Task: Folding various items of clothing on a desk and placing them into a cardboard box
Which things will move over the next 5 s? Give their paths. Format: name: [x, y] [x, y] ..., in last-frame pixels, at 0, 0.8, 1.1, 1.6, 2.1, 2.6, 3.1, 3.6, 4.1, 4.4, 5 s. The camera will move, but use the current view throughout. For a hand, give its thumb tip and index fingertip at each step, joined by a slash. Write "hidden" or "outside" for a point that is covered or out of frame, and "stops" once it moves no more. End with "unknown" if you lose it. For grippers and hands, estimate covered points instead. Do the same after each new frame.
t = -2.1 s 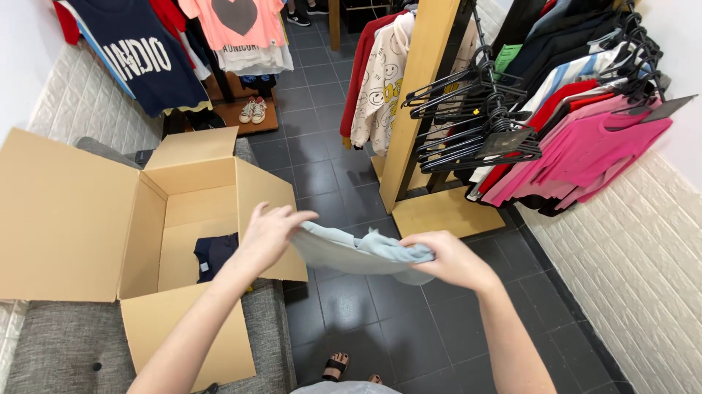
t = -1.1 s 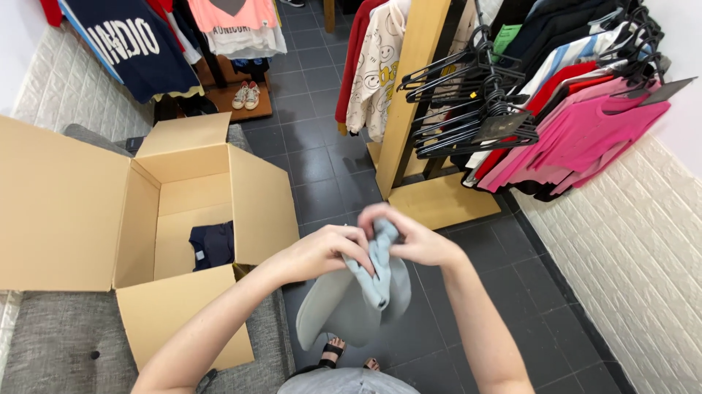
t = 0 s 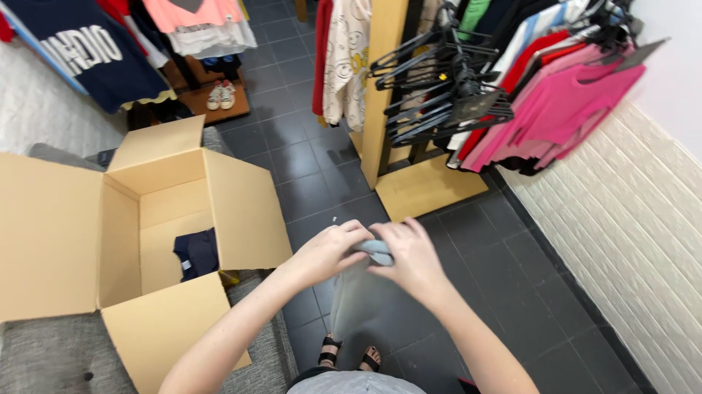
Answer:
light blue garment: [362, 268] [467, 262] [505, 292] outside outside outside outside outside outside outside outside
left hand: [365, 257]/[371, 244] [399, 270]/[392, 276] [450, 250]/[463, 305] outside outside outside outside outside outside outside outside
right hand: [372, 270]/[370, 229] [500, 249]/[491, 242] [567, 336]/[575, 322] outside outside outside outside outside outside outside outside

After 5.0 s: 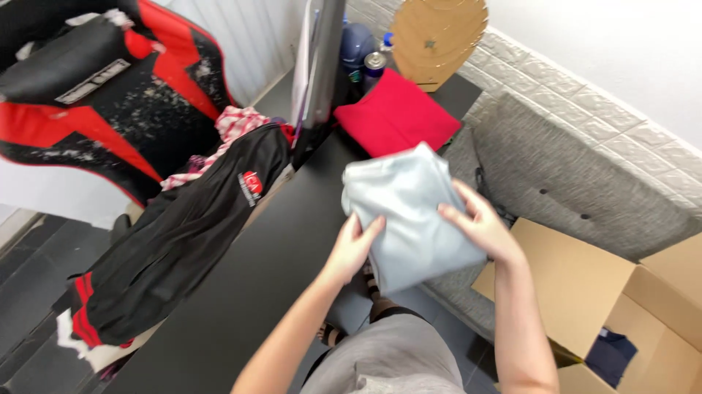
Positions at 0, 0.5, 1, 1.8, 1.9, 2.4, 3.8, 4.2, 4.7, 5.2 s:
light blue garment: [411, 217] [399, 104] [406, 92] [400, 111] stops
black jacket with red striped trim: [181, 239] [181, 239] [181, 239] [181, 239] [181, 239] [192, 229] [279, 331] outside outside outside
left hand: [383, 219]/[373, 197] [378, 116]/[361, 111] [396, 89]/[392, 67] [349, 227]/[346, 209] [323, 273]/[320, 260] [271, 359]/[271, 347] [278, 352]/[318, 327] unknown
right hand: [437, 211]/[441, 184] [419, 84]/[419, 66] [397, 131]/[399, 108] [373, 157]/[367, 162] [326, 169]/[320, 172] [249, 162]/[260, 163] [360, 306]/[358, 274] [383, 376]/[386, 312] [612, 379]/[622, 358] outside

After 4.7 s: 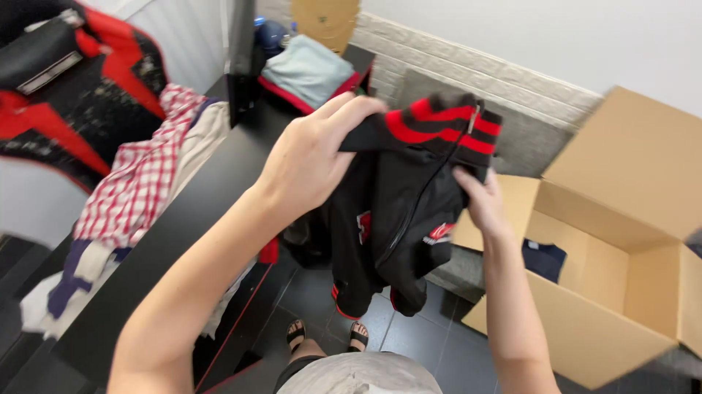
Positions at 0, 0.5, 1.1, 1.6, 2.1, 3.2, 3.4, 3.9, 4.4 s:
black jacket with red striped trim: [395, 208] [415, 222] [394, 268] [387, 267] [354, 240] [117, 68] [183, 167] [199, 198] [206, 200]
left hand: [348, 145]/[382, 112] [347, 170]/[370, 162] [362, 192]/[374, 190] [332, 239]/[344, 233] [284, 195]/[297, 188] outside [40, 155]/[44, 146] [147, 260]/[127, 244] [193, 281]/[150, 263]
right hand: [458, 173]/[463, 160] [462, 241]/[470, 219] [433, 277]/[456, 260] [430, 268]/[436, 257] [441, 266]/[457, 258] [215, 164]/[194, 131] [203, 257]/[185, 226] [187, 265]/[188, 256] [290, 138]/[302, 125]

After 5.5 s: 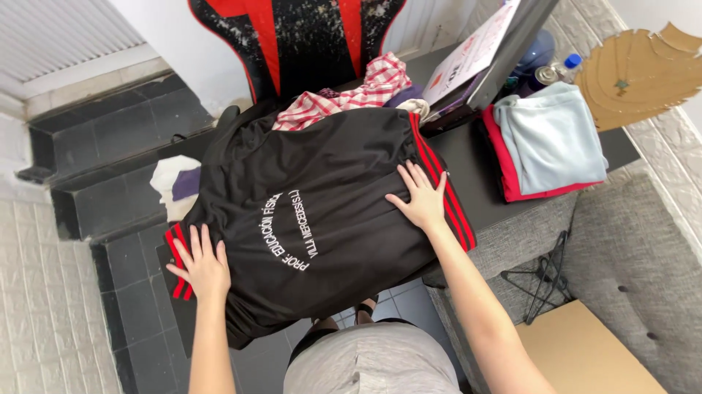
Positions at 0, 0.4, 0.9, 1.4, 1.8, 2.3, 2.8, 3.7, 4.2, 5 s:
black jacket with red striped trim: [324, 213] [313, 217] [317, 218] [311, 221] [312, 240] [317, 237] [316, 221] [310, 212] [313, 221] [314, 201]
left hand: [221, 244]/[205, 226] [217, 326]/[213, 329] [242, 343]/[240, 334] [270, 354]/[261, 347] [262, 383]/[261, 370] outside/[261, 392] [184, 333]/[177, 318] [290, 327]/[275, 334] [277, 323]/[287, 301] [227, 274]/[232, 266]
right hand: [387, 195]/[397, 165] [464, 239]/[467, 231] [458, 249]/[467, 247] [464, 249]/[477, 241] [463, 274]/[463, 250] [463, 261]/[463, 254] [466, 207]/[464, 201] [353, 317]/[345, 308] [351, 345]/[339, 325] [457, 172]/[460, 164]

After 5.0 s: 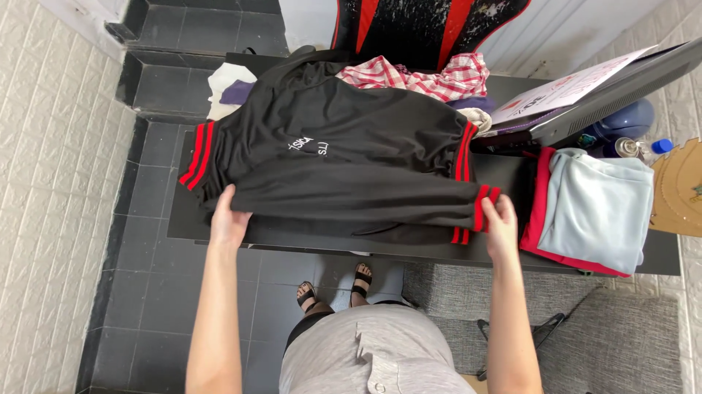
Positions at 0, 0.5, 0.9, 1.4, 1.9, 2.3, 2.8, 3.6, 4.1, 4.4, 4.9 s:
black jacket with red striped trim: [338, 159] [337, 160] [340, 162] [341, 173] [340, 160] [338, 163] [332, 164] [323, 185] [329, 186] [330, 190] [339, 193]
left hand: [232, 183]/[239, 180] [225, 213]/[200, 220] [250, 228]/[253, 203] [234, 242]/[243, 223] [246, 146]/[245, 139] [287, 70]/[272, 69] [275, 48]/[271, 55] [250, 136]/[250, 147] [248, 205]/[249, 199] [244, 224]/[241, 212] [245, 176]/[235, 172]
right hand: [484, 197]/[490, 192] [474, 218]/[488, 201] [453, 241]/[440, 216] [452, 260]/[448, 240] [448, 177]/[442, 169] [425, 116]/[432, 94] [436, 131]/[434, 116] [392, 200]/[394, 187] [285, 123]/[285, 141] [329, 148]/[319, 147] [473, 208]/[479, 198]

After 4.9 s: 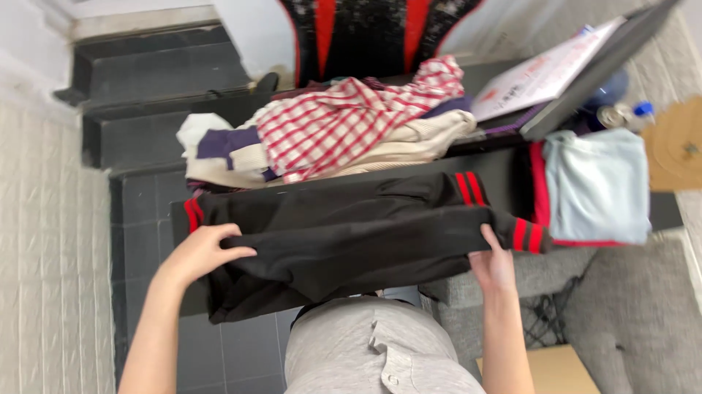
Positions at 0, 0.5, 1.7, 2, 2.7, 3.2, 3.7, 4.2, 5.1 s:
black jacket with red striped trim: [351, 243] [349, 236] [388, 216] [363, 221] [372, 224] [375, 231] [430, 223] [431, 217] [468, 248]
left hand: [253, 253]/[240, 249] [273, 215]/[270, 193] [410, 230]/[407, 192] [392, 209]/[389, 198] [288, 237]/[259, 232] [305, 231]/[300, 232] [473, 216]/[461, 210] [440, 215]/[446, 181] [435, 229]/[430, 214]
right hand: [486, 225]/[489, 211] [468, 211]/[499, 197] [495, 204]/[510, 201] [397, 235]/[411, 208] [393, 225]/[389, 195] [404, 232]/[416, 200] [493, 259]/[467, 239] [479, 252]/[490, 244] [509, 285]/[502, 276]

